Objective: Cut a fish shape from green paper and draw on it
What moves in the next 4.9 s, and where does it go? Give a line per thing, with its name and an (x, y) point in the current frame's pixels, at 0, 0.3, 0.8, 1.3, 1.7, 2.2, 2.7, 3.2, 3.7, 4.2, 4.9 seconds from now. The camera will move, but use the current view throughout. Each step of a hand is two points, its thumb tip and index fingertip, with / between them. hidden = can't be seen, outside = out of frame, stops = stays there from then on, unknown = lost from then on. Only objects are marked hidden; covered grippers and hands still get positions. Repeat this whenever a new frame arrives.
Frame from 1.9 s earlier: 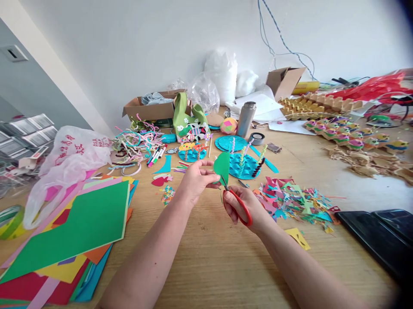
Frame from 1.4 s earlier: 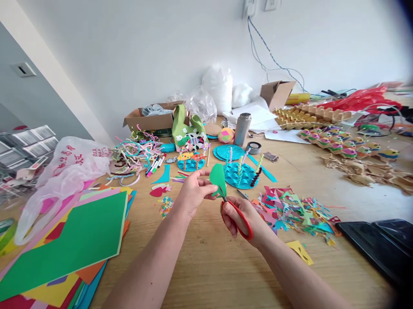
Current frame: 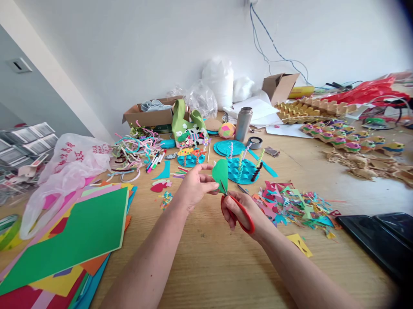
green paper cutout with white fin: (221, 173) (220, 173) (221, 174) (222, 175) (221, 175) (214, 180) stops
left hand: (223, 185)/(215, 168) (222, 185)/(215, 169) (223, 188)/(215, 172) (223, 188)/(215, 172) (220, 182)/(214, 170) (217, 179)/(211, 167) (222, 185)/(214, 172) stops

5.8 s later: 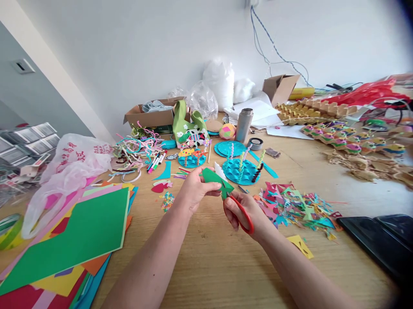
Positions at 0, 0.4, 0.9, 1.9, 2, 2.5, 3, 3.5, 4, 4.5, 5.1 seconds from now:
left hand: (223, 186)/(215, 171) (225, 187)/(216, 171) (224, 185)/(216, 171) (223, 185)/(215, 170) (223, 184)/(215, 170) (224, 186)/(215, 171) (221, 177)/(215, 171) (225, 186)/(216, 172) stops

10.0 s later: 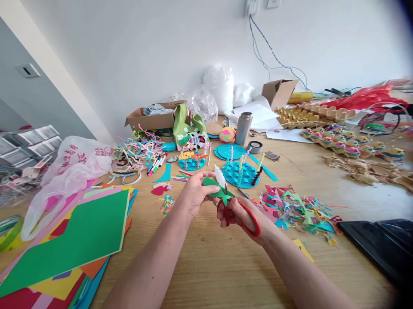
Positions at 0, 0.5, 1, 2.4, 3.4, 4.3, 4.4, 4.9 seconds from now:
right hand: (229, 199)/(222, 217) (225, 199)/(224, 215) (232, 195)/(223, 217) (219, 204)/(225, 211) (218, 206)/(229, 212) stops

